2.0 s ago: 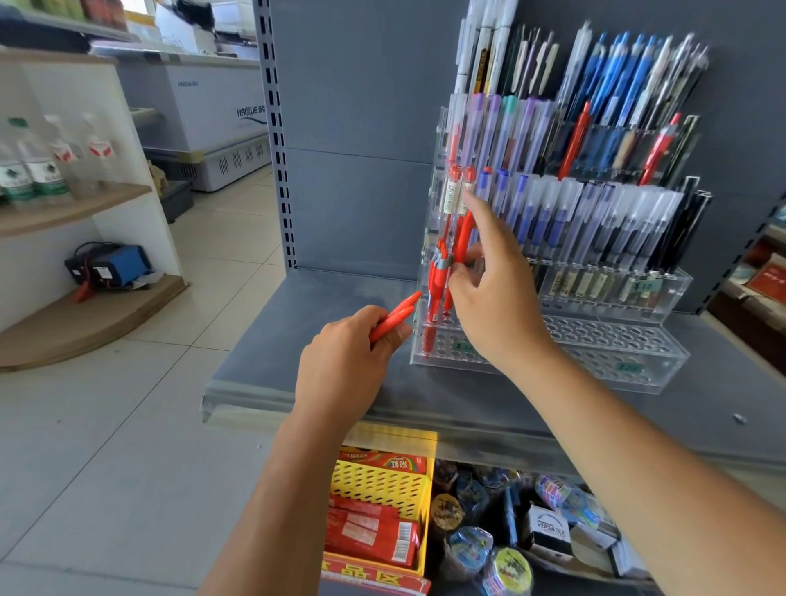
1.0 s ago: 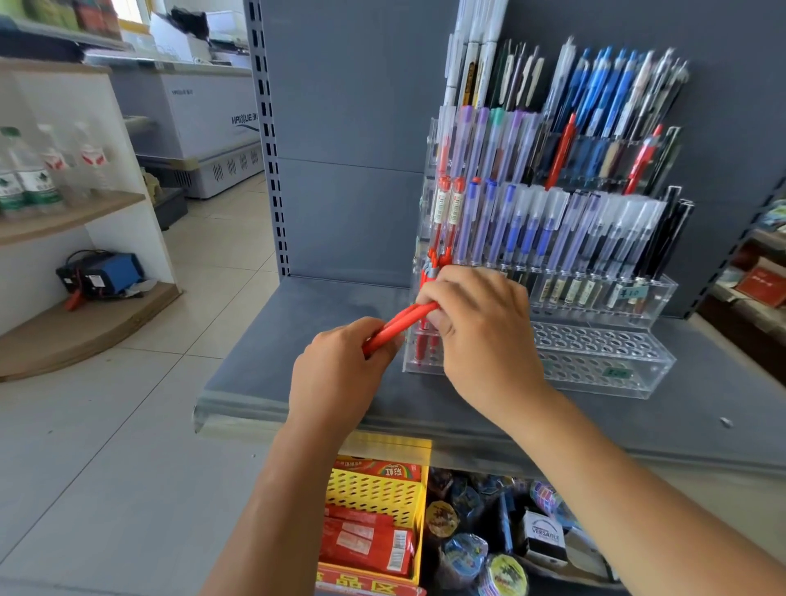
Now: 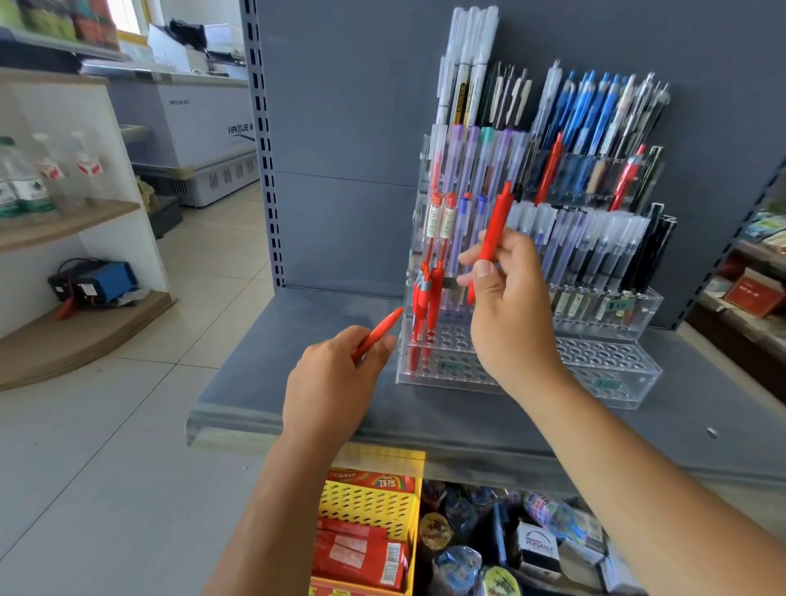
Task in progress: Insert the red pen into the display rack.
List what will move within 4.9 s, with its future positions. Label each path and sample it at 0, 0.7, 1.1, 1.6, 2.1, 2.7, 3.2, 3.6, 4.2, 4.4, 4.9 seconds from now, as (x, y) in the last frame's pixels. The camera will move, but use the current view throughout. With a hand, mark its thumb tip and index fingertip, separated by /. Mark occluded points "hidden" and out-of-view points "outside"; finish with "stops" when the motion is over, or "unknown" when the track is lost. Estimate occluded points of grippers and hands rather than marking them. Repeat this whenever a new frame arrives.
red retractable pen: (490, 241) (474, 271) (459, 278) (427, 313) (419, 298) (419, 298) (419, 298) (419, 298) (419, 298) (419, 298) hidden
red retractable pen: (372, 339) (370, 337) (371, 337) (370, 337) (379, 354) (386, 352) (465, 253) (481, 268) (463, 284) (454, 290) (433, 315)
left hand: (390, 333)/(373, 362) (390, 334)/(374, 359) (389, 333)/(374, 359) (389, 333)/(375, 357) (404, 348)/(383, 372) (409, 352)/(401, 350) (396, 336)/(389, 342) (393, 334)/(387, 339) (394, 333)/(388, 346) (394, 335)/(387, 343) (394, 335)/(388, 338)
right hand: (482, 254)/(476, 233) (462, 280)/(512, 195) (447, 284)/(491, 204) (438, 308)/(432, 252) (407, 337)/(391, 324) (428, 348)/(398, 323) (459, 277)/(452, 258) (460, 280)/(481, 236) (443, 297)/(489, 211) (437, 302)/(473, 218) (433, 310)/(430, 258)

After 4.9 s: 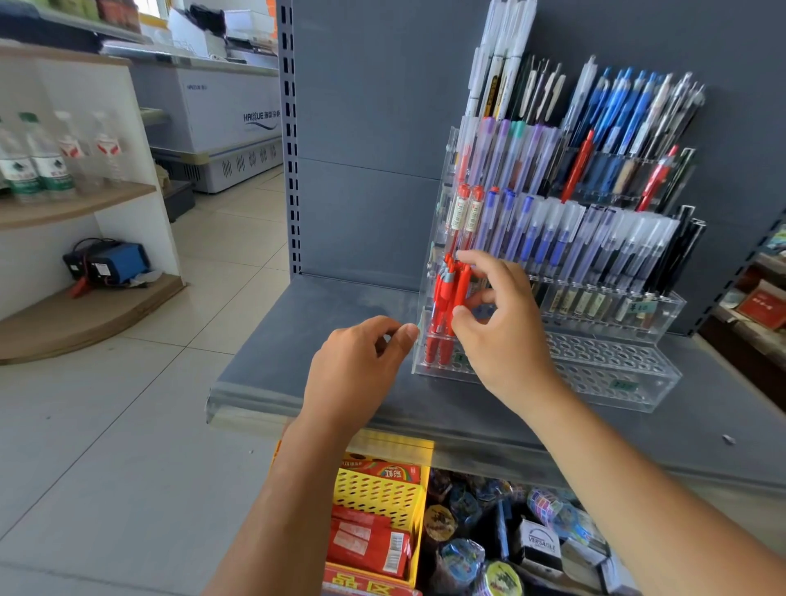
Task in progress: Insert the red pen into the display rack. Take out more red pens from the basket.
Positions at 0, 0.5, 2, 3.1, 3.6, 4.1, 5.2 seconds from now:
left hand: (416, 325)/(407, 328) (426, 324)/(415, 333) outside outside outside outside outside
right hand: (456, 302)/(456, 250) (476, 311)/(476, 263) outside outside outside outside outside

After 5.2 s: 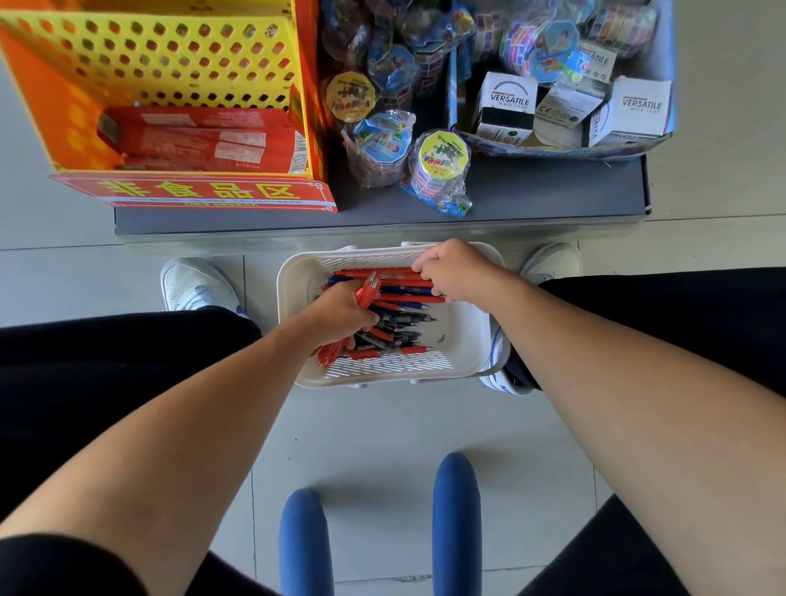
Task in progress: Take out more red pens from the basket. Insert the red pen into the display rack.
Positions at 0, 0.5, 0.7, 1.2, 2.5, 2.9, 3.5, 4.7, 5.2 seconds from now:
bunch of red pens: (350, 320) (352, 324) (353, 322) (349, 325) (347, 271) (286, 134) hidden hidden hidden
left hand: (376, 317)/(376, 304) (373, 341)/(373, 330) (380, 341)/(371, 328) (366, 326)/(372, 321) (355, 285)/(344, 260) (308, 136)/(281, 112) unknown
right hand: (431, 263)/(408, 267) (430, 264)/(408, 266) (430, 264)/(407, 266) (428, 263)/(409, 267) (448, 240)/(433, 253) (480, 155)/(464, 175) unknown

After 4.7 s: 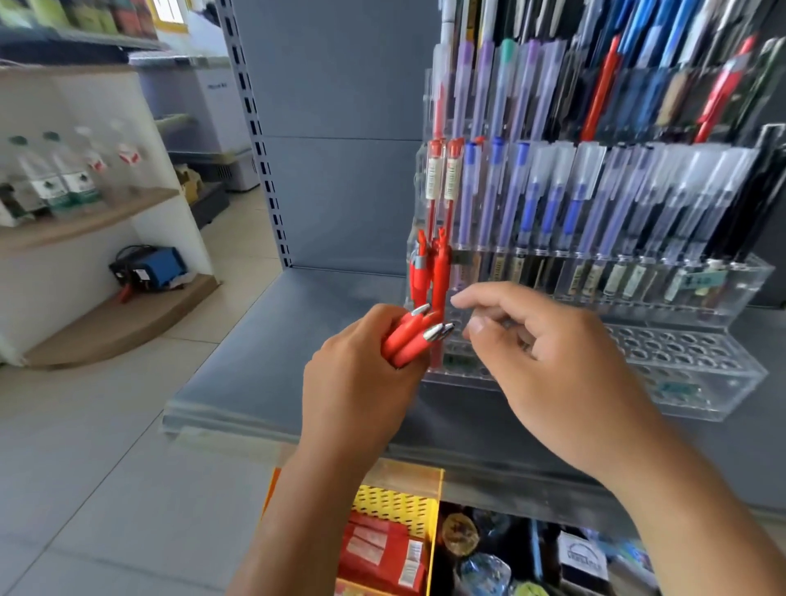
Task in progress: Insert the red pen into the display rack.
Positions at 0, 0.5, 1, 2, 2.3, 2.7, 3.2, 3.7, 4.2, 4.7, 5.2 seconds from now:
bunch of red pens: (403, 340) (419, 359) (424, 364) (428, 370) (400, 346) (395, 340) (376, 331) (378, 331) (374, 331) (375, 331) (388, 340)
red retractable pen: hidden hidden (453, 340) (470, 350) (532, 283) (552, 223) (538, 233) (481, 253) (447, 268) (440, 292) (451, 291)
left hand: (443, 341)/(421, 323) (434, 356)/(426, 348) (453, 357)/(433, 346) (455, 367)/(433, 359) (435, 340)/(405, 345) (424, 332)/(398, 345) (406, 319)/(385, 347) (407, 320)/(387, 340) (405, 320)/(383, 345) (406, 323)/(387, 338) (419, 336)/(393, 342)
right hand: (475, 322)/(446, 305) (424, 350)/(411, 335) (477, 315)/(469, 308) (454, 361)/(450, 359) (546, 287)/(538, 284) (556, 253)/(543, 184) (522, 236)/(583, 118) (477, 253)/(526, 162) (455, 261)/(485, 171) (464, 275)/(456, 206) (469, 285)/(453, 231)

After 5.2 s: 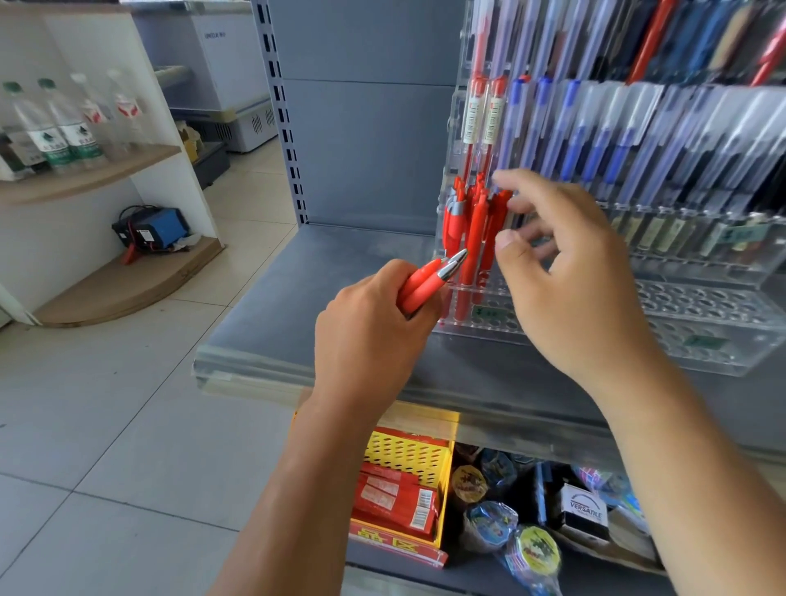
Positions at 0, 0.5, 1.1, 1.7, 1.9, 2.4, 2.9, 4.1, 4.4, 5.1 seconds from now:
bunch of red pens: (419, 289) (429, 302) (427, 302) (428, 316) (429, 314) (438, 299) (422, 285) (414, 280) stops
red pen with silver tip: hidden hidden (476, 279) (449, 307) (456, 300) (565, 204) (609, 189) (526, 203) (519, 201) (493, 235)
left hand: (452, 285)/(423, 292) (456, 303)/(432, 307) (473, 307)/(449, 287) (459, 311)/(442, 312) (466, 308)/(449, 297) (469, 300)/(442, 300) (454, 284)/(431, 283) (447, 274)/(425, 270) stops
right hand: (506, 232)/(493, 175) (454, 305)/(440, 275) (517, 259)/(506, 236) (459, 303)/(443, 285) (476, 308)/(452, 273) (600, 219)/(565, 200) (567, 217)/(671, 87) (507, 210)/(567, 123) (501, 211)/(557, 110) (490, 236)/(495, 169)

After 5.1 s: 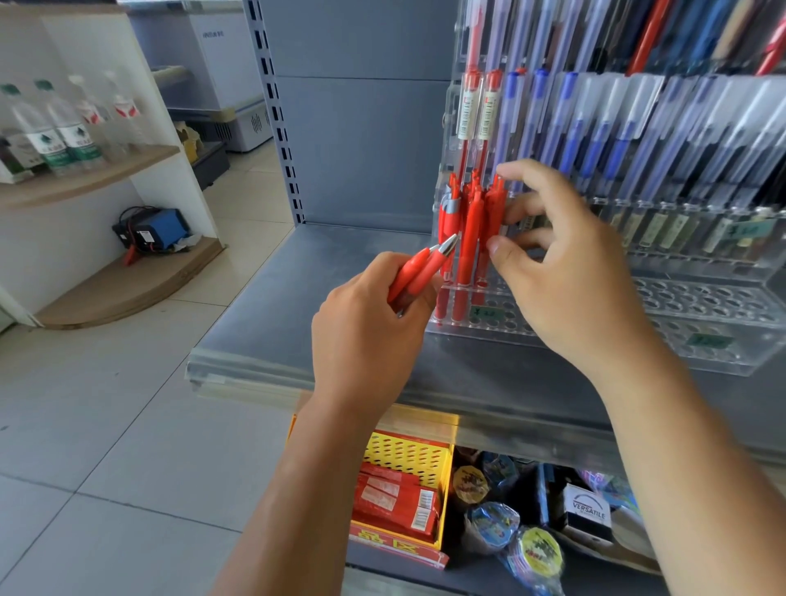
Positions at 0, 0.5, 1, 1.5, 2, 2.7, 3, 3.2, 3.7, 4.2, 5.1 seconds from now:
bunch of red pens: (411, 279) (421, 284) (429, 302) (433, 303) (428, 300) (401, 261) (407, 263) (408, 264) (410, 266) (414, 271) (409, 297)
red retractable pen: hidden hidden hidden (459, 274) (485, 261) (601, 160) (574, 181) (566, 194) (516, 218) (492, 255) (492, 255)
left hand: (442, 272)/(423, 269) (459, 281)/(434, 272) (456, 299)/(441, 294) (458, 298)/(445, 288) (453, 295)/(440, 286) (428, 256)/(408, 283) (435, 259)/(411, 292) (435, 261)/(411, 292) (444, 265)/(420, 290) (448, 270)/(429, 280) (462, 285)/(435, 281)
right hand: (488, 235)/(492, 165) (488, 243)/(473, 190) (441, 292)/(438, 277) (486, 259)/(470, 245) (490, 253)/(488, 254) (580, 191)/(695, 36) (546, 206)/(628, 84) (536, 211)/(631, 94) (499, 233)/(538, 126) (500, 232)/(495, 160) (511, 231)/(495, 213)

